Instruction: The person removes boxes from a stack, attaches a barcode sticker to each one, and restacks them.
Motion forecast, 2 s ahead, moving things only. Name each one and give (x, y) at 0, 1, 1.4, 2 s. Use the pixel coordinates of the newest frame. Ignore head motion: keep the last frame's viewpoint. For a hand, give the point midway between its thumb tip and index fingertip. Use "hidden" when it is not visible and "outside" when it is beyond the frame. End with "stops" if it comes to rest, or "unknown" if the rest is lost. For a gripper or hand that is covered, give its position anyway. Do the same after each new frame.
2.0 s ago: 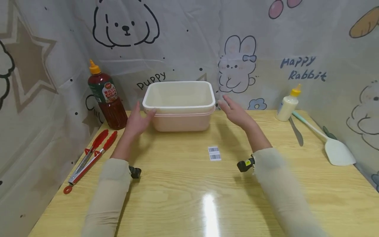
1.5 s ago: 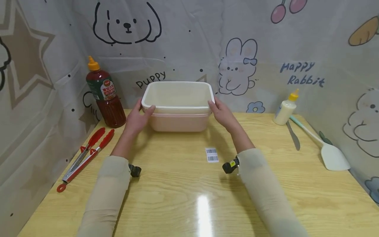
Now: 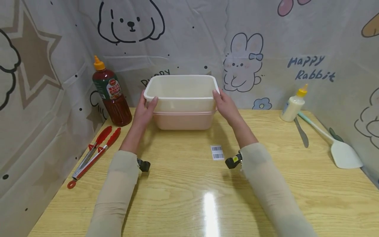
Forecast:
white plastic box: (182, 93) (181, 84) (186, 80) (212, 78)
left hand: (152, 93) (148, 80) (152, 75) (175, 71)
right hand: (214, 88) (213, 72) (219, 67) (249, 63)

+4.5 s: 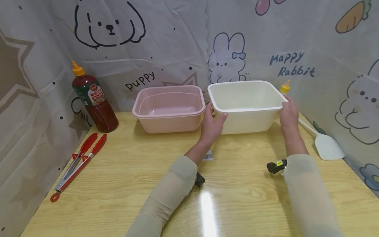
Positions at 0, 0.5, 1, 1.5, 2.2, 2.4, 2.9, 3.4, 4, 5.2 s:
barcode sticker: (205, 150) (205, 150) (205, 150) (205, 150) (205, 150) (205, 150) (205, 150) (205, 150) (205, 150) (199, 144)
white sticker backing paper: (209, 154) (209, 154) (209, 154) (209, 154) (209, 154) (209, 154) (209, 154) (209, 154) (209, 154) (201, 146)
left hand: (218, 106) (216, 104) (216, 105) (215, 109) (190, 113) (182, 115) (184, 120) (192, 132) (191, 136) (191, 141)
right hand: (281, 98) (277, 96) (275, 95) (278, 94) (276, 93) (263, 96) (234, 112) (212, 131) (205, 147) (199, 144)

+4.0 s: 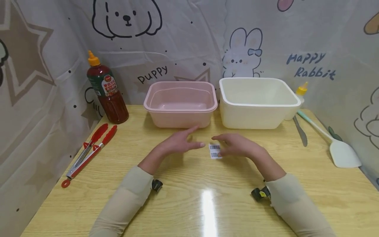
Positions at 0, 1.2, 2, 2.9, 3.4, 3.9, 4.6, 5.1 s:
barcode sticker: (214, 147) (210, 142) (200, 136) (201, 137) (206, 129) (207, 127) (206, 125) (194, 125)
white sticker backing paper: (215, 151) (211, 144) (202, 139) (199, 146) (201, 144) (201, 147) (198, 153) (199, 154)
left hand: (201, 133) (201, 138) (198, 136) (197, 142) (197, 145) (198, 145) (198, 140) (190, 122)
right hand: (214, 145) (209, 142) (202, 134) (204, 134) (207, 127) (209, 125) (208, 122) (196, 123)

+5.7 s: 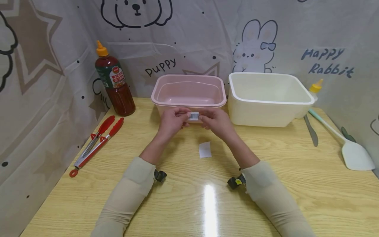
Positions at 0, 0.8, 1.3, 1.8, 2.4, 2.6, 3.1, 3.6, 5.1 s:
left hand: (190, 114) (185, 114) (183, 116) (182, 116) (183, 114) stops

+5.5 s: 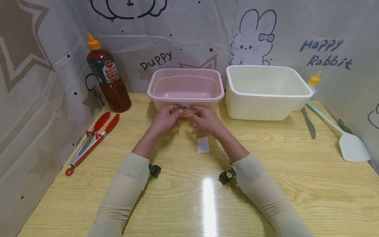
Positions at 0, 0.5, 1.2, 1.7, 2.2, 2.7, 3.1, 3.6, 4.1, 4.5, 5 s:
barcode sticker: hidden hidden hidden hidden hidden hidden hidden hidden hidden (221, 127) (222, 110)
white sticker backing paper: (203, 145) (203, 145) (203, 145) (203, 145) (203, 145) (203, 145) (203, 145) (203, 145) (210, 141) (220, 126) (222, 114)
left hand: (182, 109) (182, 108) (183, 109) (184, 111) (182, 108) (184, 111) (185, 111) (193, 119) (202, 122) (216, 125) (219, 113)
right hand: (189, 111) (191, 112) (189, 111) (188, 114) (187, 112) (184, 113) (190, 115) (202, 136) (211, 137) (219, 128) (225, 103)

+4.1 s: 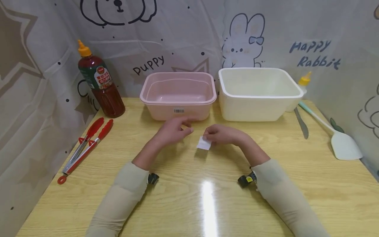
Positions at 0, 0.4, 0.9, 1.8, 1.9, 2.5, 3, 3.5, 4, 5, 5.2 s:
barcode sticker: hidden (215, 129) (215, 113) (214, 117) (214, 117) (214, 118) (214, 117) (220, 113) (224, 111) (218, 112) (213, 114)
white sticker backing paper: (204, 144) (213, 129) (215, 117) (214, 123) (214, 123) (215, 124) (215, 124) (216, 122) (213, 128) (202, 141) (202, 141)
left hand: (195, 125) (209, 128) (212, 115) (212, 115) (212, 116) (212, 119) (211, 119) (212, 121) (209, 126) (214, 122) (214, 118)
right hand: (205, 140) (213, 130) (217, 106) (212, 116) (212, 116) (212, 120) (214, 120) (221, 115) (225, 112) (217, 113) (216, 111)

